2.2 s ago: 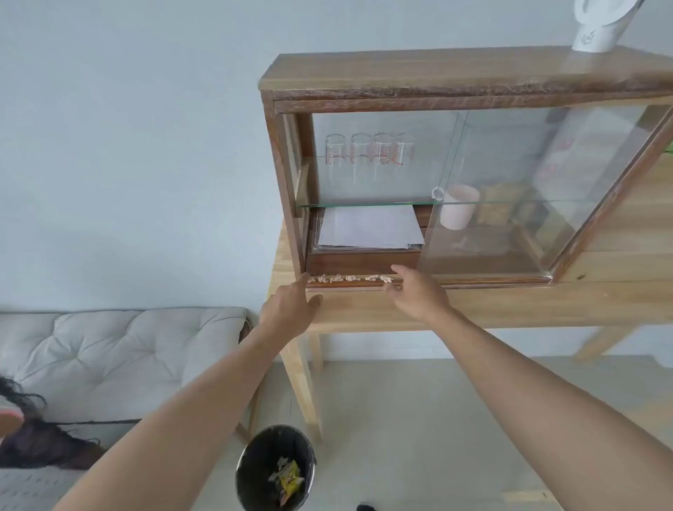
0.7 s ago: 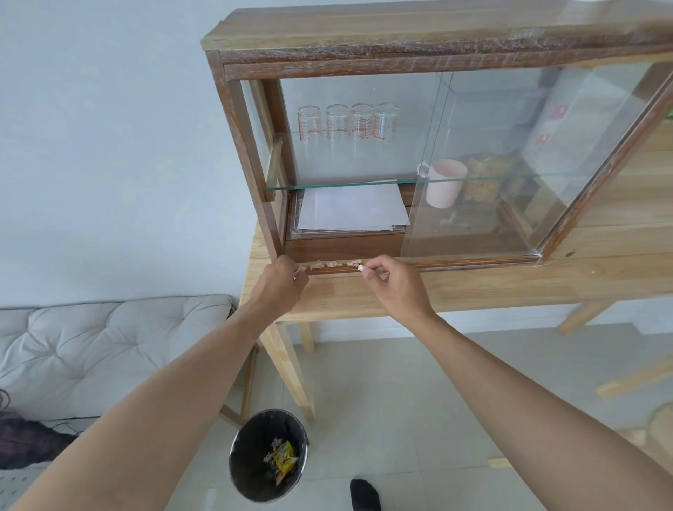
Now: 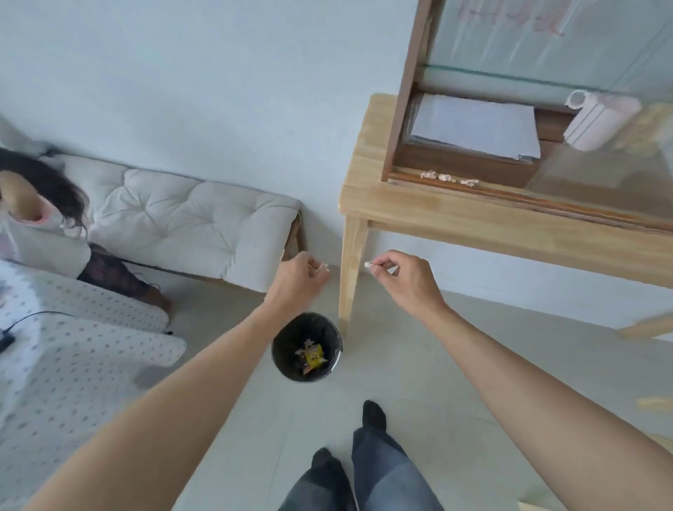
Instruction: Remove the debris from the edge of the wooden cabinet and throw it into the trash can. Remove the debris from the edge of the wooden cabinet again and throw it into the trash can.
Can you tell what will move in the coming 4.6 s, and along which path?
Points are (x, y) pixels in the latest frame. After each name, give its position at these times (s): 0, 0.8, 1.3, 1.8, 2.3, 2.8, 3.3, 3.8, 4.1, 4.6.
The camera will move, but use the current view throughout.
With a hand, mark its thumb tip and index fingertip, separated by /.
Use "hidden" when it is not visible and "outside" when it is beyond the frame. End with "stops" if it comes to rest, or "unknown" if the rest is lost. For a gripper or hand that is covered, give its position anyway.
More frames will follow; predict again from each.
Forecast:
small bunch of pale scraps: (428, 175) (428, 175) (428, 175) (428, 175) (428, 175) (428, 175) (439, 170) (450, 176) (437, 177) (450, 177)
small bunch of pale scraps: (469, 182) (469, 182) (469, 182) (469, 182) (469, 182) (469, 182) (475, 182) (477, 183) (468, 185) (483, 194)
left hand: (325, 265)/(318, 273) (288, 345)/(283, 337) (282, 318)/(271, 308) (302, 234)/(289, 213) (411, 180)/(397, 156) (428, 174)/(429, 165) (434, 167)/(437, 169) (450, 168)/(449, 172) (434, 171)/(434, 175) (450, 171)/(444, 174)
right hand: (372, 267)/(371, 271) (321, 342)/(319, 331) (320, 317)/(322, 306) (353, 237)/(354, 224) (475, 192)/(477, 185) (471, 185)/(474, 173) (481, 182)/(475, 187) (479, 183)/(478, 189) (469, 186)/(467, 189) (483, 195)/(481, 197)

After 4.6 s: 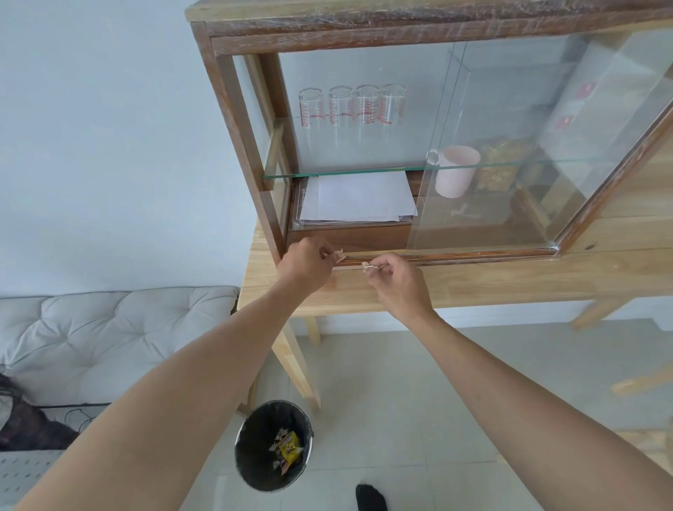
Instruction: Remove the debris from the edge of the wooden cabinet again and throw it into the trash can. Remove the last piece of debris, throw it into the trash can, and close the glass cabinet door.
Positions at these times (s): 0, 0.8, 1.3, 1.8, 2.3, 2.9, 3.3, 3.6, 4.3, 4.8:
small bunch of pale scraps: (340, 255) (270, 320) (234, 406) (243, 440) hidden hidden hidden hidden hidden hidden
small bunch of pale scraps: (369, 267) (304, 317) (268, 396) (263, 431) hidden hidden hidden hidden hidden hidden
tiny pale scrap: (340, 256) (340, 256) (340, 256) (340, 256) (340, 256) (340, 256) (340, 256) (334, 257) (263, 341) hidden
left hand: (336, 252)/(333, 254) (267, 318)/(260, 326) (233, 406)/(230, 416) (240, 439)/(241, 448) (243, 461)/(238, 454) (244, 359)/(240, 341) (299, 301)/(296, 286) (291, 302)/(288, 288) (221, 357)/(219, 346) (189, 461)/(188, 454)
right hand: (368, 268)/(369, 269) (304, 319)/(304, 320) (269, 398)/(269, 399) (265, 432)/(264, 432) (279, 436)/(282, 422) (292, 351)/(293, 342) (348, 267)/(349, 257) (336, 259)/(332, 254) (265, 344)/(263, 348) (257, 439)/(253, 414)

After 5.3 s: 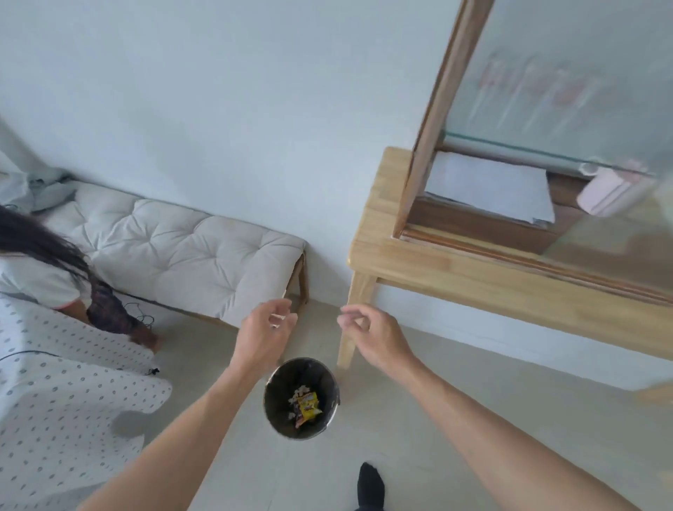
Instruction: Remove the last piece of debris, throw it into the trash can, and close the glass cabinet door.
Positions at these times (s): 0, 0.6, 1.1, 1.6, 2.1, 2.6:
sliding glass cabinet door: (636, 184) (636, 184) (661, 195) (559, 177) (507, 169) (496, 159)
left hand: (293, 315)/(291, 305) (451, 192)/(420, 142) (453, 184)/(429, 141) (441, 189)/(430, 146) (439, 194)/(438, 154) (439, 201)/(434, 133)
right hand: (341, 317)/(338, 315) (656, 210)/(648, 190) (628, 209)/outside (536, 188)/(585, 102) (482, 179)/(516, 90) (489, 175)/(517, 103)

